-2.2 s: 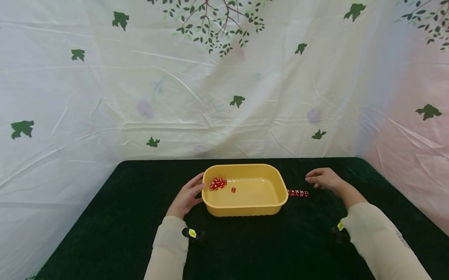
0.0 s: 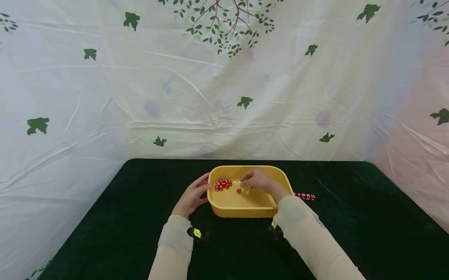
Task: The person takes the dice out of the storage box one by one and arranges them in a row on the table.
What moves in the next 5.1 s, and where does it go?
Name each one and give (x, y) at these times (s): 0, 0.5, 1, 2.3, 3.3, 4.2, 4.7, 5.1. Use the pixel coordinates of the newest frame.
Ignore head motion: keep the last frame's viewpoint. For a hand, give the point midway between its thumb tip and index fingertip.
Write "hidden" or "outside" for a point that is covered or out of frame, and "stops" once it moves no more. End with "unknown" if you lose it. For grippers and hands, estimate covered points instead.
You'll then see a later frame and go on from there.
red die with white pips: (239, 191) (239, 191) (239, 192) (240, 189) (267, 172) (308, 175) (316, 187) (317, 194)
right hand: (241, 183) (239, 189) (238, 191) (240, 189) (267, 173) (308, 173) (317, 186) (318, 193)

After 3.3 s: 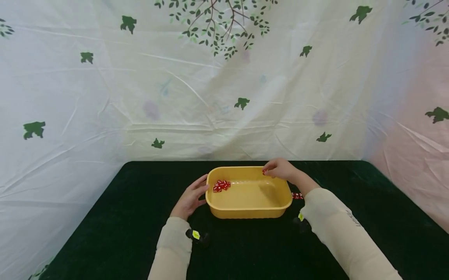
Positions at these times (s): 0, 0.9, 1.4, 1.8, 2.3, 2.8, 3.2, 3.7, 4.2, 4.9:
red die with white pips: (265, 172) (305, 173) (313, 185) (314, 192) (315, 196) stops
right hand: (265, 172) (305, 172) (314, 184) (315, 191) (315, 194) (314, 196) (313, 196) (316, 192) (315, 180) (292, 163)

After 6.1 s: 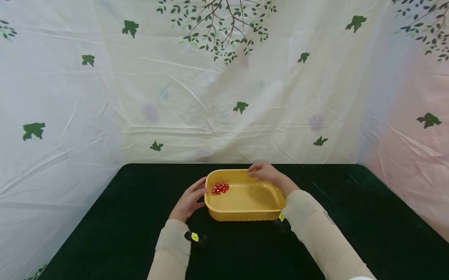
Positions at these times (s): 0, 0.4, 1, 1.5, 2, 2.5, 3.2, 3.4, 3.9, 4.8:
red die with white pips: (227, 187) (227, 187) (227, 187) (228, 186) (227, 187) (227, 187) (227, 188) (227, 188) (226, 187) (245, 169)
right hand: (249, 174) (243, 179) (230, 184) (228, 185) (228, 186) (227, 189) (225, 190) (226, 191) (226, 188) (245, 170)

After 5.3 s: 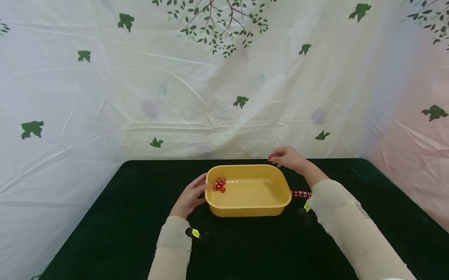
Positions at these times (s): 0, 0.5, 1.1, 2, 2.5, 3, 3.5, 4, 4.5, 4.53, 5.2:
red die with white pips: (271, 159) (298, 162) (313, 175) (319, 192) stops
right hand: (271, 158) (298, 163) (313, 174) (319, 191) (318, 194) (317, 193) (317, 181) (301, 165) (271, 158) (269, 158) (241, 167)

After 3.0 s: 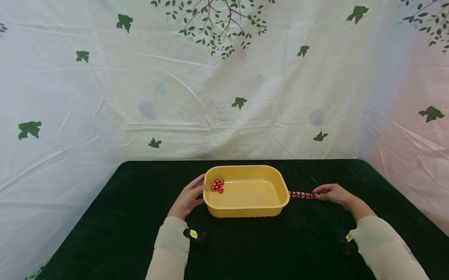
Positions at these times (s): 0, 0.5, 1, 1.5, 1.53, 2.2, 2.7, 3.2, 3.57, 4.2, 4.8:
right hand: (315, 194) (315, 182) (299, 166) (269, 159) (267, 159) (239, 168) (227, 178) (221, 185) (221, 189) stops

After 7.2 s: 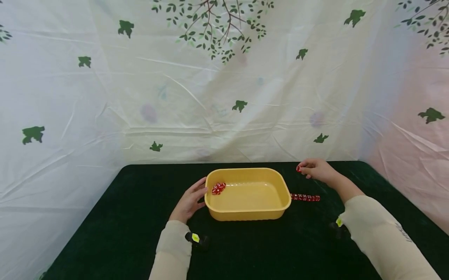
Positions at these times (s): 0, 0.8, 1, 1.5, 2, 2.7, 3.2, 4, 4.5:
red die with white pips: (299, 169) (319, 187) (321, 190) (322, 196) (323, 197) (323, 198) (322, 198) (322, 198) hidden
right hand: (300, 169) (320, 186) (322, 190) (324, 195) (322, 197) (323, 195) (321, 180) (286, 158) (258, 160)

